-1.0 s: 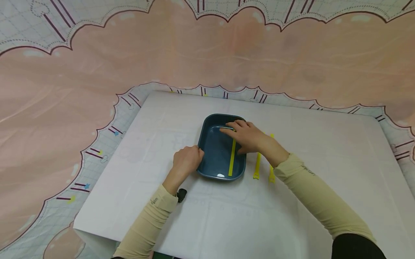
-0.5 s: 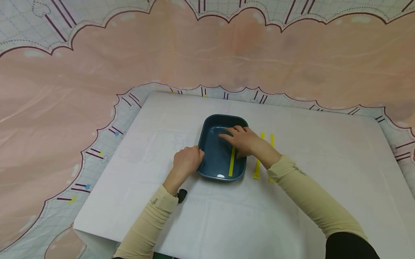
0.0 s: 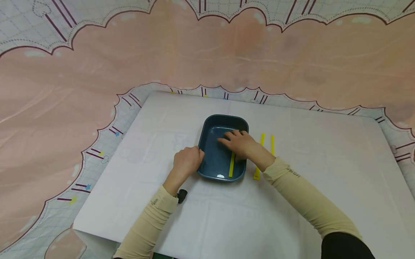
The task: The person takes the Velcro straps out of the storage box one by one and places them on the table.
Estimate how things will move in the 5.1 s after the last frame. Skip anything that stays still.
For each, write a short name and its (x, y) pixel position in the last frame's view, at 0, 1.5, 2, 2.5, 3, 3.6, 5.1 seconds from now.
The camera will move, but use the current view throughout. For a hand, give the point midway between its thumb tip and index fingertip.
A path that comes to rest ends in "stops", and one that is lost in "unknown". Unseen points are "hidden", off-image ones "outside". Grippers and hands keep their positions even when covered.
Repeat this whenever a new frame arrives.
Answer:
yellow Velcro strap: (233, 155) (226, 150) (225, 153) (225, 153) (224, 154) (225, 155) (244, 129)
right hand: (221, 151) (217, 148) (217, 150) (218, 150) (219, 151) (219, 152) (240, 130)

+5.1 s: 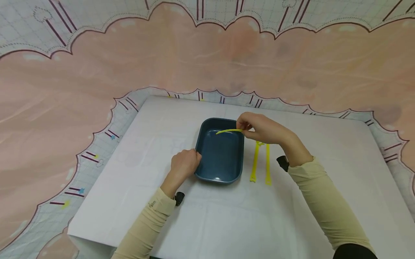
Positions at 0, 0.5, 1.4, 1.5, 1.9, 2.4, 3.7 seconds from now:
yellow Velcro strap: (241, 130) (260, 132) (283, 141) (284, 143) (282, 153) (279, 159) (280, 161)
right hand: (237, 132) (255, 132) (278, 141) (279, 142) (278, 153) (276, 158) (277, 159)

